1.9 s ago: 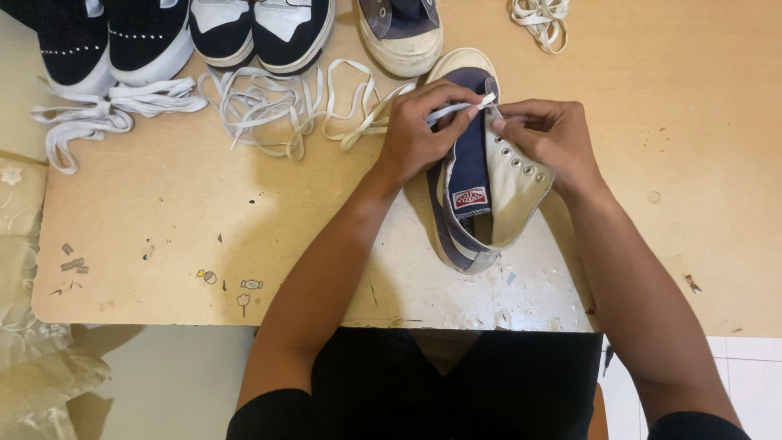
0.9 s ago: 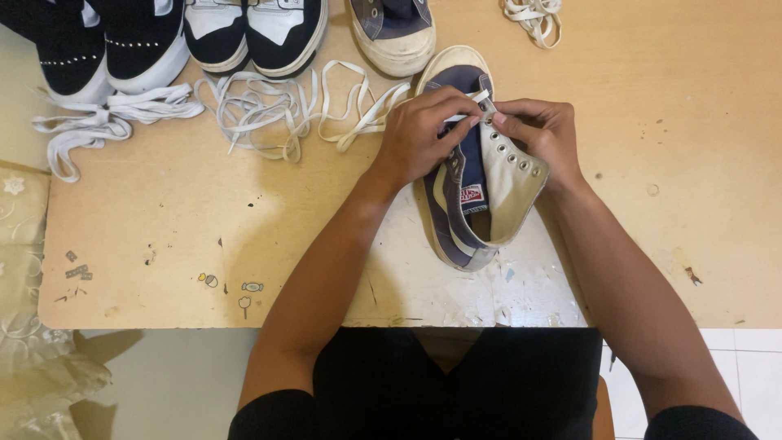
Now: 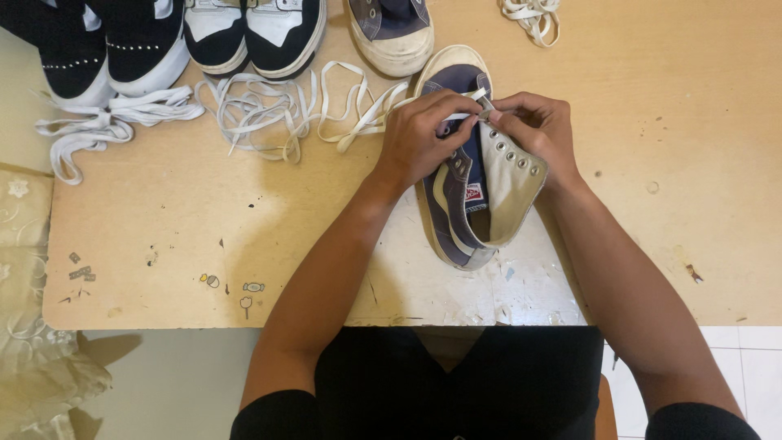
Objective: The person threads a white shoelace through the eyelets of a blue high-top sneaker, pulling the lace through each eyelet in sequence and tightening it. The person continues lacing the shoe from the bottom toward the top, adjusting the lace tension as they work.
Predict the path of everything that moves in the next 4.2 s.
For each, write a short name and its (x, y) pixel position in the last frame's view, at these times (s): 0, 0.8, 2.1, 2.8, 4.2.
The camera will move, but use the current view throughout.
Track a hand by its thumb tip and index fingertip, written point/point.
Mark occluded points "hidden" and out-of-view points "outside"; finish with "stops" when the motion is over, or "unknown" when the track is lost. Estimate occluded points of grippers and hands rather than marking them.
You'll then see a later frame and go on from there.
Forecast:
white shoelace: (461, 116) (469, 117) (497, 113) (480, 119) (468, 120)
left hand: (477, 119)/(477, 108) (469, 116)/(466, 100) (453, 128)/(439, 124) stops
right hand: (493, 117)/(488, 112) (521, 102)/(520, 104) (625, 74)/(617, 93) (509, 107)/(518, 120) (498, 120)/(496, 124)

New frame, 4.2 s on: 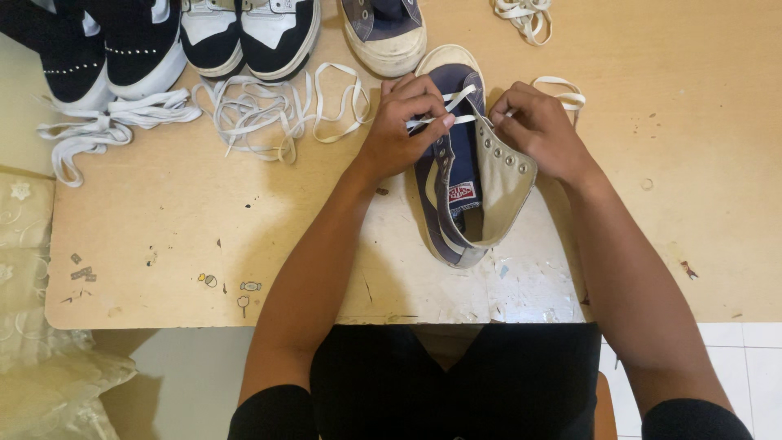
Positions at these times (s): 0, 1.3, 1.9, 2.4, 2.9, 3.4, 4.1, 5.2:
white shoelace: (467, 119) (487, 119) (468, 119) (464, 116) (461, 115) (462, 116) (455, 113) (367, 107)
left hand: (452, 123)/(440, 126) (454, 122)/(449, 102) (420, 148)/(422, 142) (412, 105)/(422, 87) (423, 109)/(422, 98) (421, 132)/(427, 135) (409, 103)/(416, 79) (337, 94)/(336, 107)
right hand: (498, 118)/(496, 121) (524, 115)/(523, 125) (517, 134)/(522, 145) (510, 110)/(506, 118) (507, 129)/(515, 135) (509, 130)/(511, 134) (501, 107)/(501, 127) (387, 117)/(398, 125)

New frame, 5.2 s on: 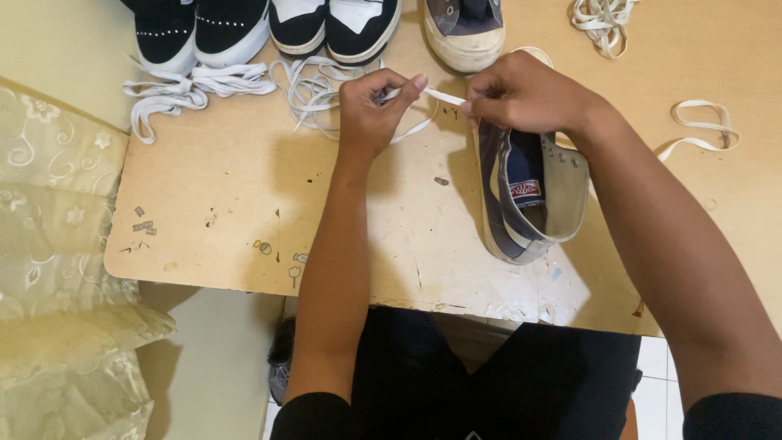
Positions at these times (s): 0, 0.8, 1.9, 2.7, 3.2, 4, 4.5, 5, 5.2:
white shoelace: (447, 98) (448, 85) (491, 34) (435, 108) (437, 114) (444, 85) (448, 101) (437, 109) (440, 114)
left hand: (421, 82)/(414, 96) (417, 95)/(410, 101) (378, 59)/(381, 87) (413, 81)/(418, 97) (424, 85)/(428, 96) (341, 55)/(361, 62) (434, 73)/(454, 82) (358, 55)/(377, 44) (358, 51)/(373, 31)
right hand: (468, 109)/(475, 119) (482, 76)/(483, 78) (566, 14)/(555, 25) (428, 74)/(419, 62) (433, 93)/(431, 94) (469, 85)/(472, 79) (452, 78)/(450, 84) (450, 119)/(453, 124) (456, 126)/(456, 128)

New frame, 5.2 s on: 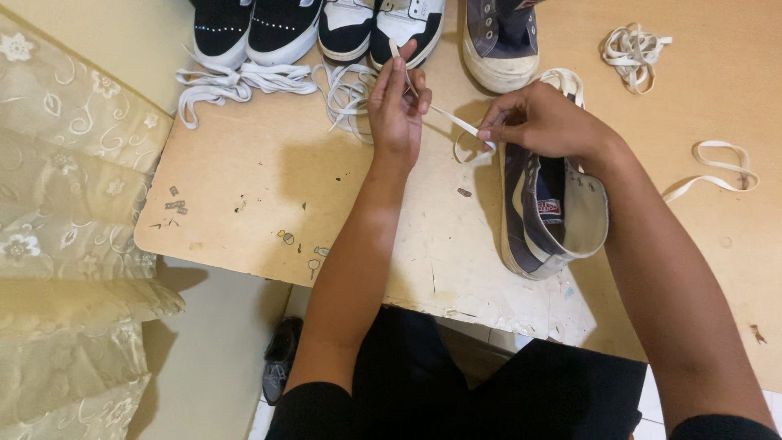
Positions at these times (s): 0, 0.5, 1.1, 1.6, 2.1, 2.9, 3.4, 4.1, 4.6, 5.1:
white shoelace: (468, 127) (475, 132) (567, 125) (568, 129) (567, 128) (577, 128) (573, 128) (576, 129) (575, 129) (563, 129)
left hand: (397, 62)/(412, 46) (413, 61)/(428, 49) (566, 127)/(568, 116) (560, 130)/(556, 126) (566, 132)/(564, 130) (556, 120)/(540, 122) (545, 131)/(540, 127) (547, 126)/(539, 122) stops
right hand: (483, 139)/(482, 141) (505, 107)/(504, 99) (582, 147)/(586, 129) (591, 146)/(585, 136) (595, 128)/(584, 129) (674, 109)/(659, 119) (638, 121)/(654, 105) (649, 112)/(648, 119) (633, 120)/(634, 111) (579, 128)/(585, 128)

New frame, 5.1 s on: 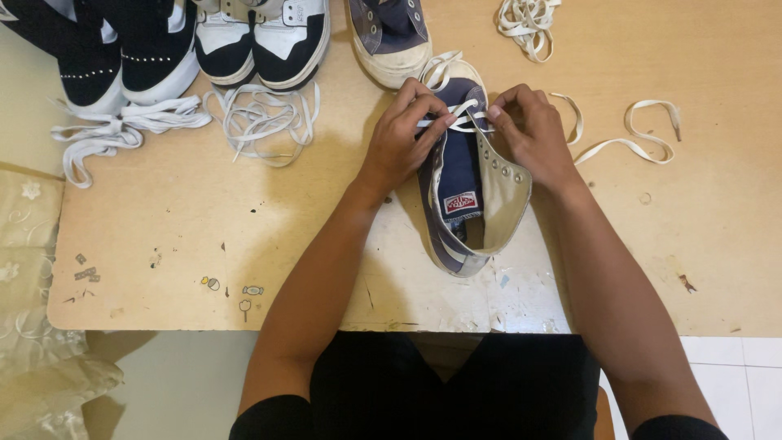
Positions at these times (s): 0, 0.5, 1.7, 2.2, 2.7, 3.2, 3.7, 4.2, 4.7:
white shoelace: (472, 116) (477, 115) (479, 116) (489, 115) (471, 118) stops
left hand: (452, 119)/(442, 113) (437, 110)/(433, 106) (435, 115)/(439, 104) (429, 111)/(433, 102) (440, 118)/(442, 105) (436, 111)/(433, 106) (438, 119)/(441, 109) stops
right hand: (489, 112)/(497, 109) (549, 90)/(547, 96) (507, 106)/(501, 110) (593, 75)/(587, 91) (508, 105)/(507, 94) (491, 116)/(497, 114) (486, 121)/(486, 106) (491, 113)/(491, 115) (481, 114)/(485, 113)

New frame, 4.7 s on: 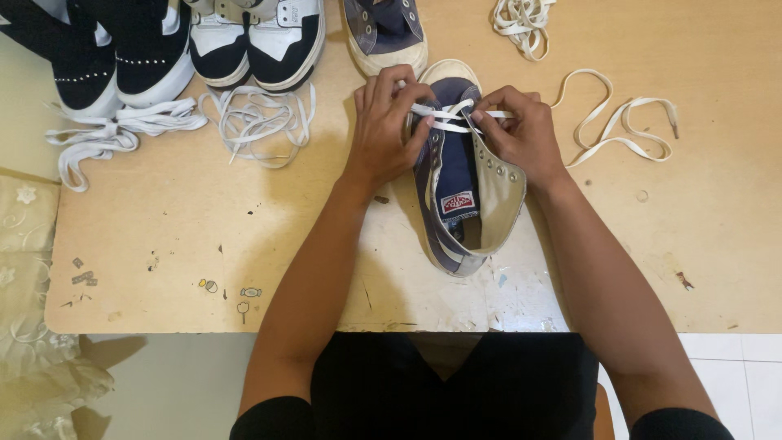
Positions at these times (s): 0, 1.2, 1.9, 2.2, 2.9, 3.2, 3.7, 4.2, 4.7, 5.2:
left hand: (430, 121)/(427, 102) (435, 107)/(424, 107) (429, 103)/(429, 121) (436, 107)/(433, 123) (431, 94)/(427, 114) (430, 95)/(426, 114) (437, 121)/(426, 113) (439, 116)/(437, 105) (426, 107)/(430, 109) (444, 131)/(439, 117)
right hand: (474, 113)/(478, 112) (476, 110)/(480, 115) (538, 84)/(544, 72) (484, 102)/(488, 107) (564, 93)/(567, 113) (538, 94)/(547, 90) (513, 101)/(519, 105) (529, 94)/(533, 101) (507, 110)/(507, 95) (481, 118)/(485, 111)

